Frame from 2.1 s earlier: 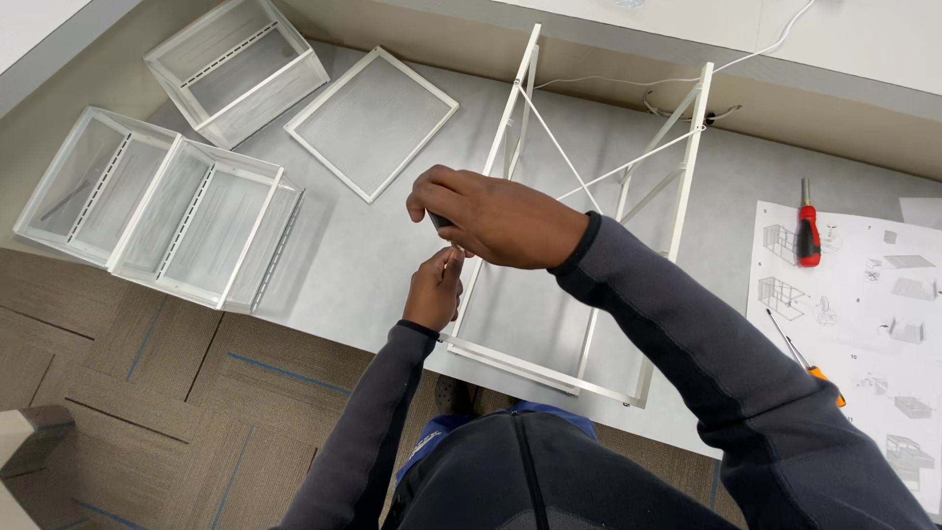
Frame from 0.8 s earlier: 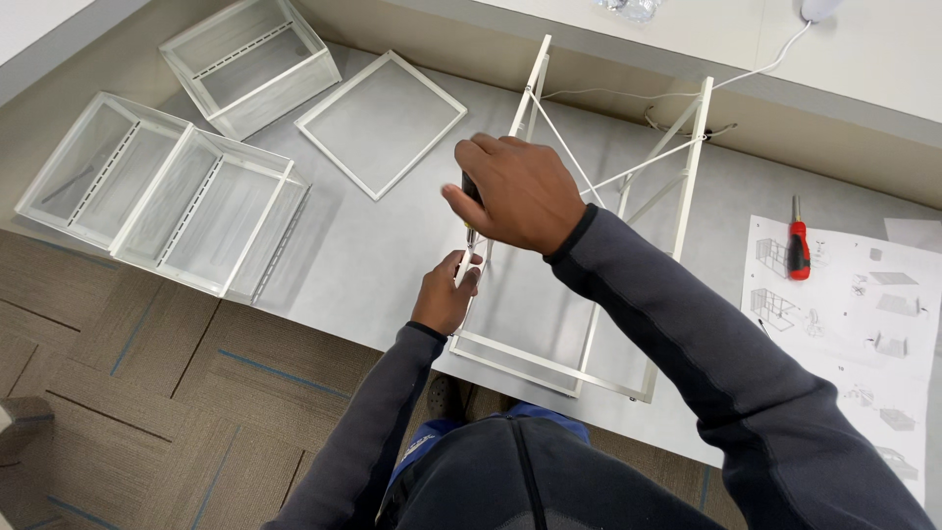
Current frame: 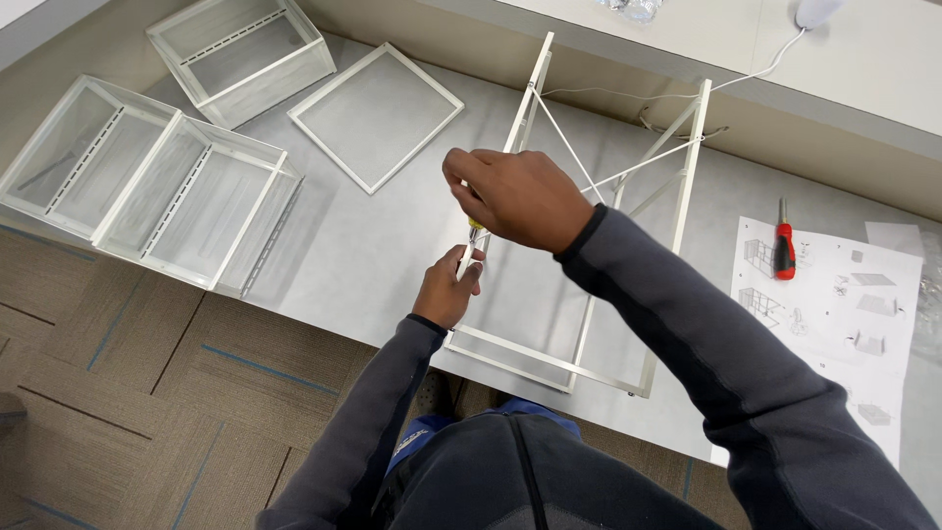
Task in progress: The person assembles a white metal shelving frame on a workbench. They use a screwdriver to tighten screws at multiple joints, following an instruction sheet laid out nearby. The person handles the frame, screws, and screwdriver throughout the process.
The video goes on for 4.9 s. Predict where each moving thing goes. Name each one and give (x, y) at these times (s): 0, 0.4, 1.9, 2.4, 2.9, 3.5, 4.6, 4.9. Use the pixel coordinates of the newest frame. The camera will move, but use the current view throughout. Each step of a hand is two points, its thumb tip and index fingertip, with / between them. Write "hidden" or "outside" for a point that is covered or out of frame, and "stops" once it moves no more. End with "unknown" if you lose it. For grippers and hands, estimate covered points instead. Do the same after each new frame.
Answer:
black and yellow-green screwdriver: (475, 218) (478, 216) (484, 208) (491, 209) (492, 216) (624, 267) (781, 395) (759, 387)
white metal shelving frame: (586, 236) (587, 236) (581, 234) (579, 230) (584, 223) (576, 218) (553, 207) (537, 209)
left hand: (475, 268)/(482, 262) (473, 265)/(480, 261) (478, 249)/(473, 237) (486, 251)/(476, 239) (487, 249)/(477, 233) (510, 270)/(498, 228) (689, 346)/(687, 342) (651, 346)/(660, 347)
right hand: (467, 201)/(455, 187) (461, 185)/(476, 182) (482, 182)/(491, 170) (483, 199)/(505, 182) (488, 214)/(503, 192) (648, 296)/(675, 310) (768, 396)/(778, 386) (752, 390)/(759, 378)

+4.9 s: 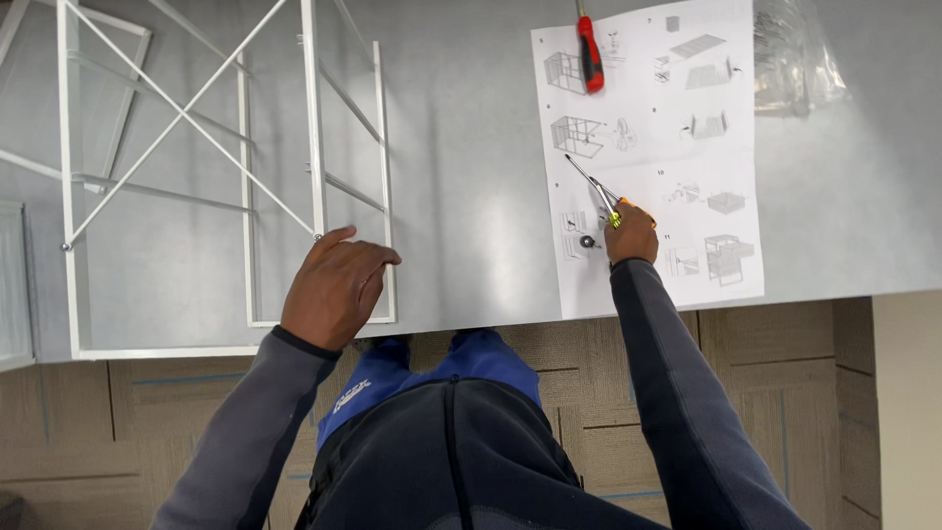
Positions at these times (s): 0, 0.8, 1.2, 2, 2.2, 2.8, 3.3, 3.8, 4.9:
black and yellow-green screwdriver: (615, 218) (614, 217) (617, 216) (438, 193) (427, 193) (400, 187) (426, 149) (424, 148) outside
white metal shelving frame: (199, 155) (166, 208) stops
small metal screw: hidden hidden hidden (412, 217) (399, 202) (360, 154) (351, 138) (353, 146) (274, 60)
left hand: (381, 263)/(393, 259) (317, 336)/(319, 329) (349, 327)/(351, 317) (413, 232)/(405, 212) (406, 219)/(399, 206) (358, 162)/(360, 161) (349, 143)/(351, 146) (347, 146)/(350, 146) (273, 65)/(272, 62)
right hand: (608, 225)/(614, 209) (606, 226)/(617, 216) (597, 222)/(611, 214) (417, 212)/(420, 206) (403, 203)/(406, 200) (398, 197)/(394, 150) (440, 170)/(440, 137) (441, 161)/(435, 130) outside

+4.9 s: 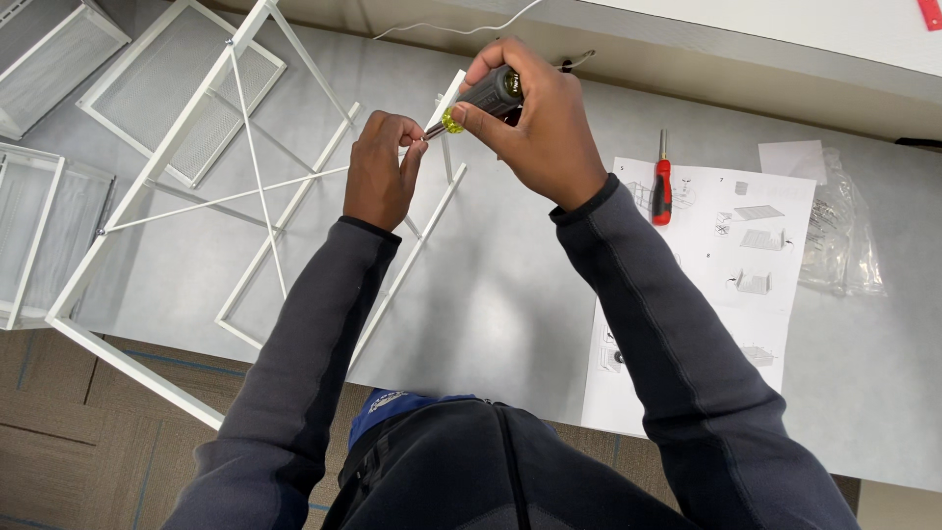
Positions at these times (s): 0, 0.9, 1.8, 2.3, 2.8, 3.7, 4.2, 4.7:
black and yellow-green screwdriver: (462, 113) (454, 116) (459, 111) (449, 108) (420, 109) (401, 115) (383, 119) (405, 114)
small metal screw: (421, 140) (422, 145) (418, 146) (419, 146) (406, 153) (390, 161) (385, 165) (383, 167)
left hand: (418, 143)/(419, 141) (416, 152)/(417, 150) (420, 159)/(419, 146) (419, 159)/(424, 144) (401, 160)/(412, 147) (379, 173)/(374, 158) (397, 182)/(406, 140) (395, 177)/(395, 174)
right hand: (456, 109)/(477, 90) (440, 106)/(460, 89) (451, 94)/(476, 79) (438, 93)/(459, 73) (398, 94)/(413, 72) (399, 103)/(389, 79) (398, 106)/(369, 82) (405, 83)/(409, 65)

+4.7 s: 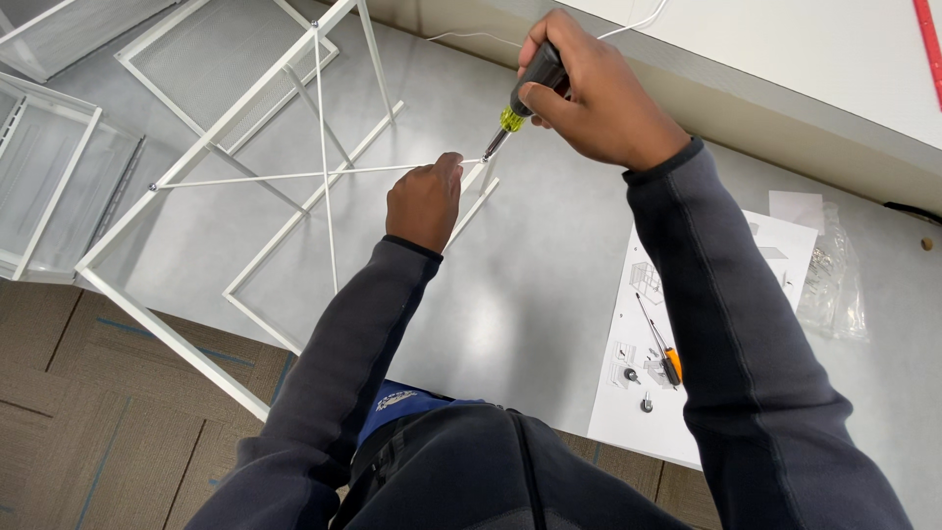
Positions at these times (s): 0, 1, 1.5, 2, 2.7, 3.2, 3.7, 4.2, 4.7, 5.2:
black and yellow-green screwdriver: (517, 112) (504, 109) (495, 117) (485, 117) (494, 118) (488, 122) (472, 123) (492, 119) (482, 125) (492, 127)
white metal shelving frame: (316, 208) (315, 206) (305, 213) (301, 215) (296, 218) (291, 221) (285, 229) (286, 229) (287, 232) (295, 230)
small metal screw: (484, 159) (479, 156) (468, 167) (460, 164) (463, 164) (461, 170) (453, 175) (463, 169) (454, 176) (464, 174)
left hand: (454, 173)/(454, 170) (430, 170)/(433, 171) (368, 179)/(358, 184) (359, 182)/(353, 178) (364, 185)/(355, 186) (373, 193)/(381, 200) (368, 187)/(355, 177) stops
right hand: (524, 83)/(532, 67) (499, 72)/(508, 57) (494, 77)/(505, 60) (483, 94)/(493, 62) (482, 74)/(527, 79) (489, 77)/(513, 80) (486, 102)/(485, 65) (472, 71)/(538, 82) (488, 101)/(503, 71) (484, 90)/(531, 81)

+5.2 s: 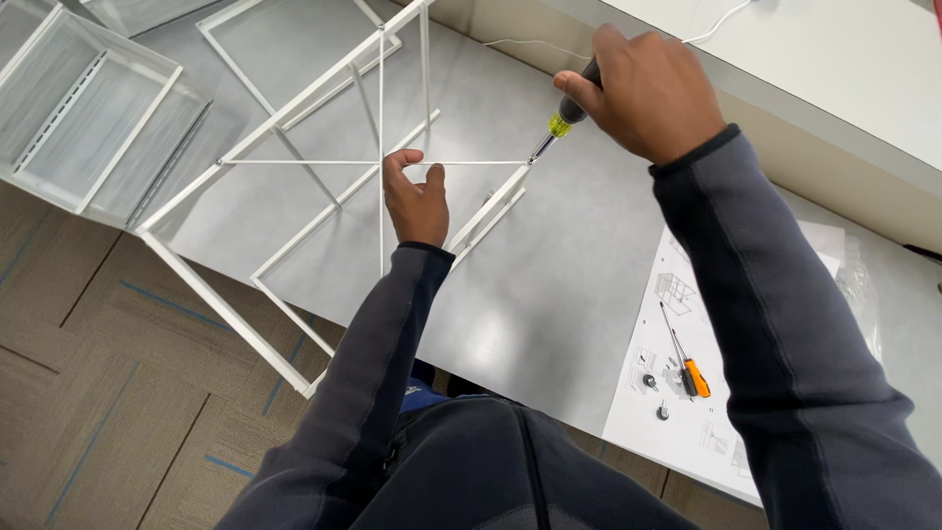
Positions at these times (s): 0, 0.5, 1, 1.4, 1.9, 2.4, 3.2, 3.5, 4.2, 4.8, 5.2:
right hand: (562, 84)/(608, 79) (572, 95)/(578, 68) (561, 63)/(613, 83) (551, 75)/(597, 71) (569, 102)/(562, 53) (553, 91)/(580, 70) (574, 100)/(580, 70) (584, 103)/(574, 70) (548, 97)/(584, 81) (560, 108)/(571, 63) (566, 109)/(564, 84)

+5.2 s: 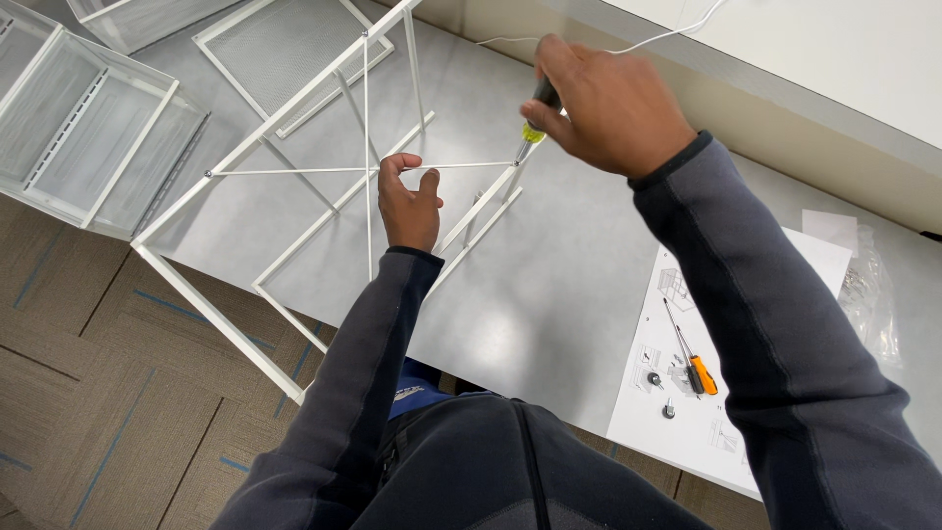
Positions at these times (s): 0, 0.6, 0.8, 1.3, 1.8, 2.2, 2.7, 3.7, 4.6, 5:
right hand: (545, 109)/(542, 83) (528, 98)/(560, 88) (546, 101)/(545, 87) (563, 116)/(533, 66) (534, 113)/(534, 89) (542, 127)/(549, 96) (540, 125)/(559, 88) (534, 137)/(539, 94) (510, 121)/(533, 89) (521, 107)/(539, 80)

